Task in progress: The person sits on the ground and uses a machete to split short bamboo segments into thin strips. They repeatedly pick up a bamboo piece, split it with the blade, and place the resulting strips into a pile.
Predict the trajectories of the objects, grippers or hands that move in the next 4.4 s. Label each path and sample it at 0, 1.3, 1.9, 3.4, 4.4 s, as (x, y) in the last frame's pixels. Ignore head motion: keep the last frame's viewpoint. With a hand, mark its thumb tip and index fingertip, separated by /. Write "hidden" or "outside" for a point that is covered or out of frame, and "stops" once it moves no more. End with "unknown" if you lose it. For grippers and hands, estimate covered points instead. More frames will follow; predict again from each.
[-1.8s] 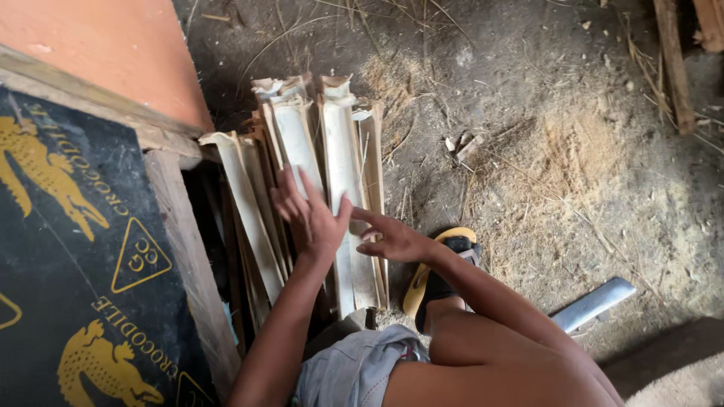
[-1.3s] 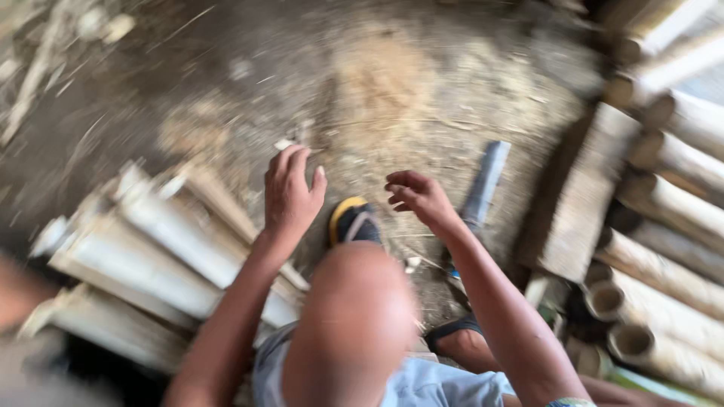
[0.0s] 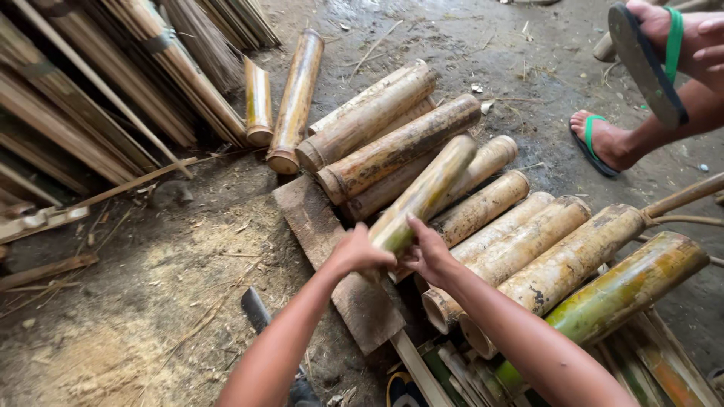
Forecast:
machete with dark handle: (267, 328) (222, 322) outside (83, 365) outside
greenish-tan bamboo segment: (421, 201) outside outside outside outside
left hand: (390, 263)/(364, 242) outside outside/(69, 397) outside/(63, 392) outside/(87, 374)
right hand: (406, 221)/(398, 232) (232, 353)/(249, 336) outside outside outside

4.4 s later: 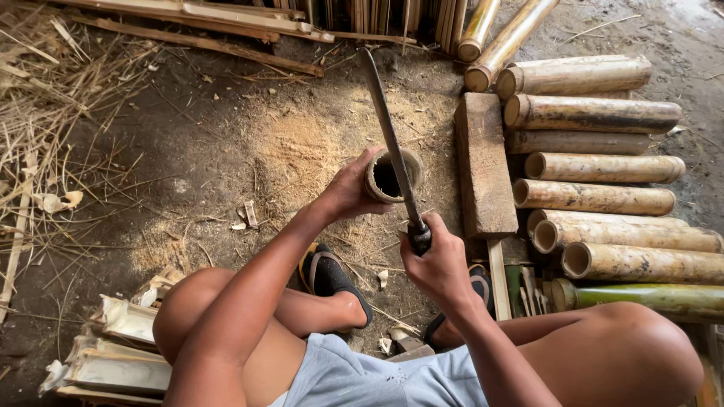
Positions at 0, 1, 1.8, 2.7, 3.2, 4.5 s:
machete with dark handle: (395, 153) (428, 148) (419, 157) (399, 151) (437, 139) (403, 156)
greenish-tan bamboo segment: (387, 181) (405, 181) (401, 182) (392, 180) (417, 180) (386, 185)
left hand: (394, 181)/(390, 147) (413, 209)/(404, 151) (410, 206)/(389, 151) (405, 211)/(392, 154) (434, 202)/(401, 153) (374, 152)/(392, 164)
right hand: (403, 236)/(415, 228) (414, 222)/(423, 214) (408, 261)/(421, 245) (405, 240)/(416, 231) (438, 217)/(450, 215) (411, 244)/(422, 236)

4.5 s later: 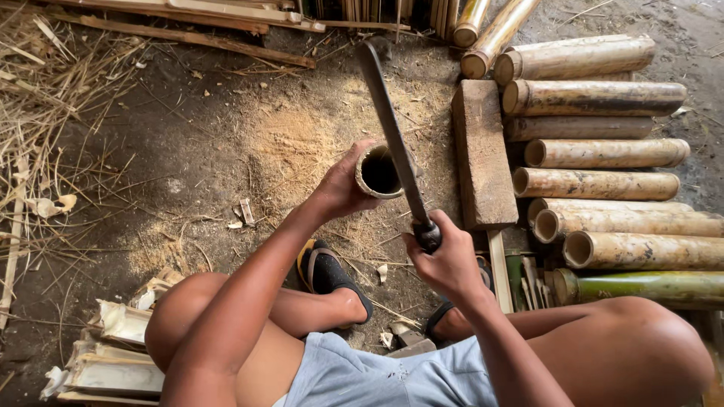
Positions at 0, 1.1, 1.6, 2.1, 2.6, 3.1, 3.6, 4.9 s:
machete with dark handle: (397, 147) (400, 143) (434, 141) (368, 128) (395, 95) (373, 149) (424, 139) (376, 199)
greenish-tan bamboo segment: (381, 176) (395, 176) (390, 176) (350, 160) (362, 162) (382, 177) (409, 170) (326, 162)
left hand: (368, 143)/(387, 155) (407, 206)/(395, 148) (414, 204)/(382, 149) (339, 134)/(358, 132) (354, 136)/(367, 135) (371, 148)/(394, 159) (418, 197)/(412, 138) (360, 166)/(293, 132)
right hand: (406, 236)/(417, 227) (408, 233)/(419, 229) (405, 235)/(412, 235) (390, 235)/(400, 229) (397, 237)/(410, 237) (390, 234)/(404, 231) (422, 225)/(431, 221) (379, 197)/(390, 195)

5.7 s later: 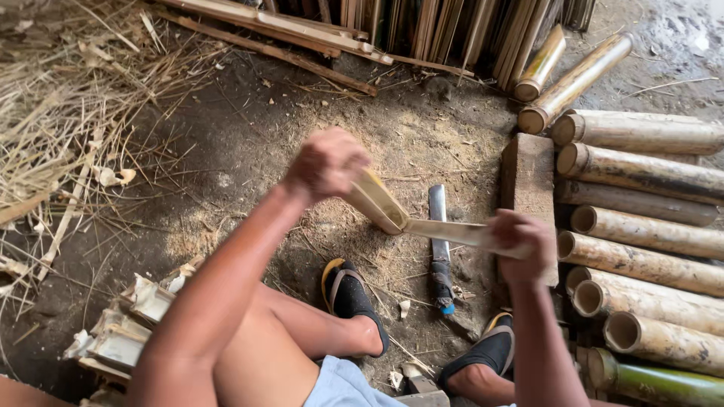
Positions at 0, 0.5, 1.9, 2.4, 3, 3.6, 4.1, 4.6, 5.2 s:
greenish-tan bamboo segment: (385, 206) (394, 201) (419, 206) (408, 208) (384, 218) (424, 203) (416, 202) (384, 223) (402, 205)
left hand: (368, 157)/(363, 162) (399, 138)/(394, 158) (443, 178)/(436, 188) (423, 171)/(400, 189) (332, 100)/(340, 131) (435, 186)/(452, 147) (443, 164)/(424, 180) (343, 83)/(346, 114) (380, 106)/(383, 142)
right hand: (525, 231)/(511, 249) (443, 246)/(430, 257) (451, 190)/(433, 204) (432, 204)/(419, 215) (534, 212)/(513, 219) (469, 181)/(461, 182) (441, 181)/(430, 186) (442, 264)/(438, 278) (477, 217)/(463, 231)

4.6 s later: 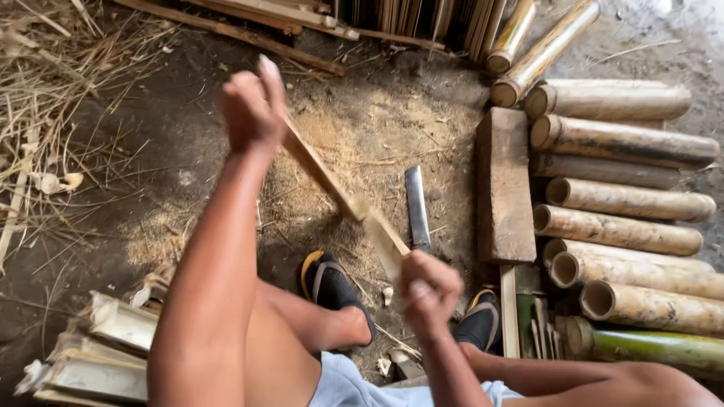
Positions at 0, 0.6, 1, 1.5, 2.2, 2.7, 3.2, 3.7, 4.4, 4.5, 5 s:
greenish-tan bamboo segment: (356, 209) (374, 189) (399, 190) (366, 186) (401, 189) (392, 199) (414, 175) (378, 128) (82, 322) (80, 356) outside
left hand: (303, 49)/(309, 86) (346, 78)/(352, 119) (372, 106)/(383, 142) (309, 66)/(321, 96) (373, 102)/(390, 139) (350, 70)/(368, 89) (401, 125)/(410, 155) (339, 88)/(325, 115) (153, 306)/(145, 298) (119, 347)/(109, 347) (140, 399)/outside
right hand: (419, 249)/(415, 263) (455, 199)/(440, 213) (436, 164)/(434, 149) (396, 189)/(392, 200) (448, 170)/(435, 171) (457, 192)/(440, 198) (442, 154)/(452, 144) (413, 124)/(420, 116) (205, 342)/(201, 320) (203, 368)/(196, 342) outside/(210, 401)

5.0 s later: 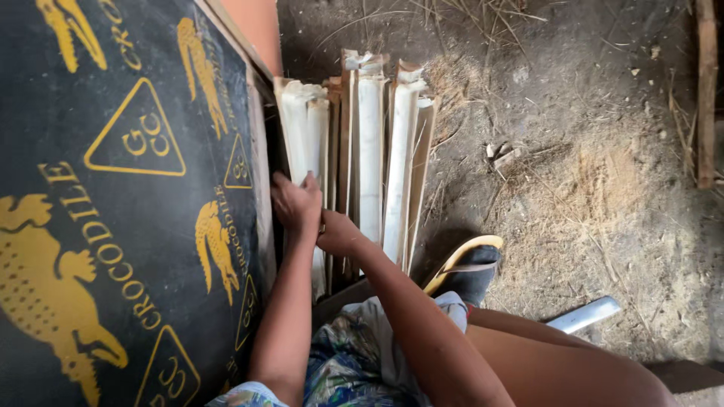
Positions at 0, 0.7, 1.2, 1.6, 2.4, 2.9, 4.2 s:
machete with dark handle: (575, 320) (575, 320) (575, 320) (575, 320) (575, 320) (575, 320) outside
greenish-tan bamboo segment: (305, 170) (478, 140) stops
left hand: (313, 167)/(279, 164) (413, 153)/(400, 122) outside outside outside outside (654, 319)/(719, 273)
right hand: (310, 234)/(315, 219) (476, 164)/(478, 152) outside outside outside (585, 340)/(614, 325) (676, 352)/(701, 363)

